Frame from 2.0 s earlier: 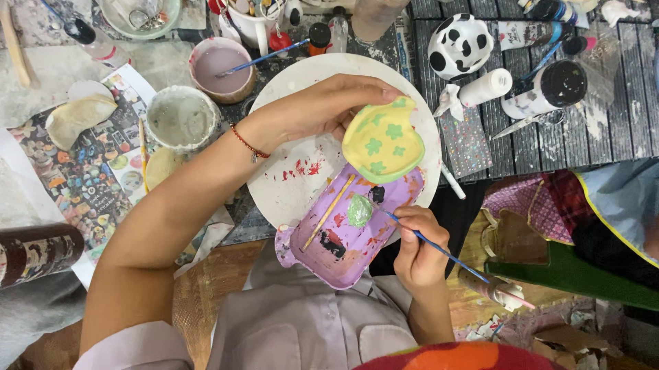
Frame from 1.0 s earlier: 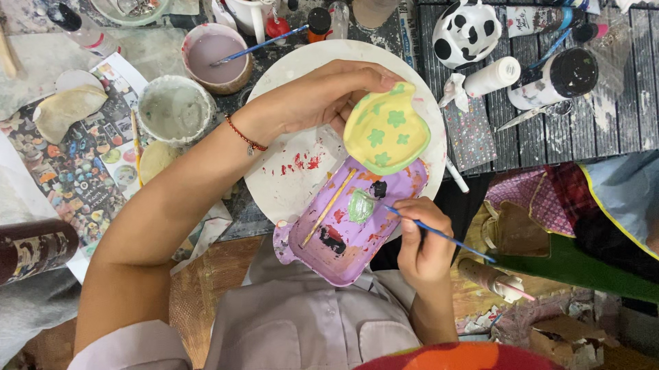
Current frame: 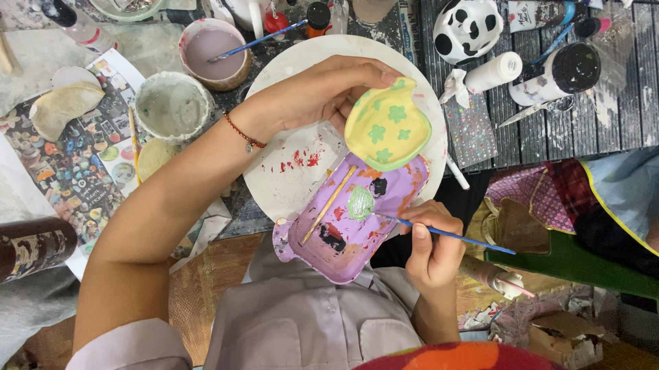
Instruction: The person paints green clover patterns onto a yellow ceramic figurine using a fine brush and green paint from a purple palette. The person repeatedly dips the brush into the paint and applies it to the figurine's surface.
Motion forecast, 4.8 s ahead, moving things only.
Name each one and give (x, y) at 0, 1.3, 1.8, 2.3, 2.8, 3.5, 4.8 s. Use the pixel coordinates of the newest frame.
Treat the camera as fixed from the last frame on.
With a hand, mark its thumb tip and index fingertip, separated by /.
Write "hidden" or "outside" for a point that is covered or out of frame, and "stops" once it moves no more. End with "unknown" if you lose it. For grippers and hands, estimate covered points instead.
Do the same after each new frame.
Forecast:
yellow ceramic figurine with green clovers: (387, 127) (380, 146) (381, 147) (381, 146) (382, 147) (382, 150) (374, 153)
fine blue paintbrush: (441, 231) (439, 250) (433, 257) (440, 239) (457, 227) (460, 223) (471, 198)
left hand: (385, 77)/(406, 89) (393, 107)/(409, 107) (392, 106)/(407, 107) (393, 107)/(409, 107) (392, 108)/(408, 108) (393, 109)/(408, 109) (391, 115)/(408, 114)
right hand: (417, 224)/(421, 218) (417, 232)/(422, 225) (414, 239)/(424, 231) (437, 238)/(444, 229) (447, 219)/(454, 214) (447, 216)/(455, 212) (465, 195)/(464, 192)

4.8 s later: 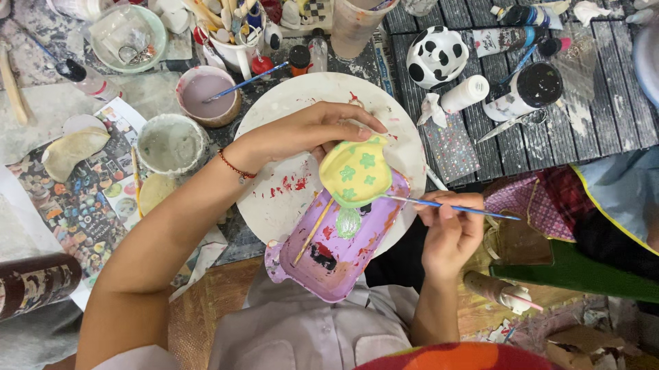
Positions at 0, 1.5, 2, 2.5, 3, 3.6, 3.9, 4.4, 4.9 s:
fine blue paintbrush: (451, 207) (450, 210) (442, 202) (441, 222) (435, 238) (447, 241) (415, 262) (409, 253) (424, 257)
right hand: (446, 205)/(445, 202) (447, 206)/(458, 206) (439, 200)/(445, 199) (431, 217)/(448, 214) (423, 226)/(437, 227) (447, 239)/(453, 235) (395, 247)/(404, 246) (388, 240)/(397, 238) (405, 245)/(413, 243)

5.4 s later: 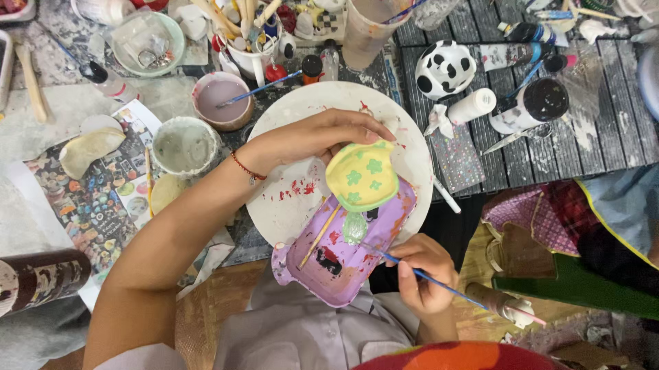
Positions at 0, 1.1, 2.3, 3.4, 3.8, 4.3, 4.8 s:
yellow ceramic figurine with green clovers: (362, 175) (353, 187) (349, 189) (350, 183) (353, 162) (353, 174) (352, 177)
fine blue paintbrush: (422, 274) (467, 252) (443, 248) (436, 258) (456, 193) (446, 203) (447, 215)
left hand: (370, 138)/(390, 142) (368, 155)/(388, 156) (368, 158)/(388, 157) (361, 154)/(384, 154) (360, 124)/(381, 132) (367, 140)/(386, 137) (367, 142)/(389, 135)
right hand: (400, 257)/(406, 260) (461, 243)/(467, 240) (435, 238)/(446, 237) (432, 251)/(431, 253) (461, 200)/(458, 200) (452, 203)/(449, 203) (455, 212)/(453, 211)

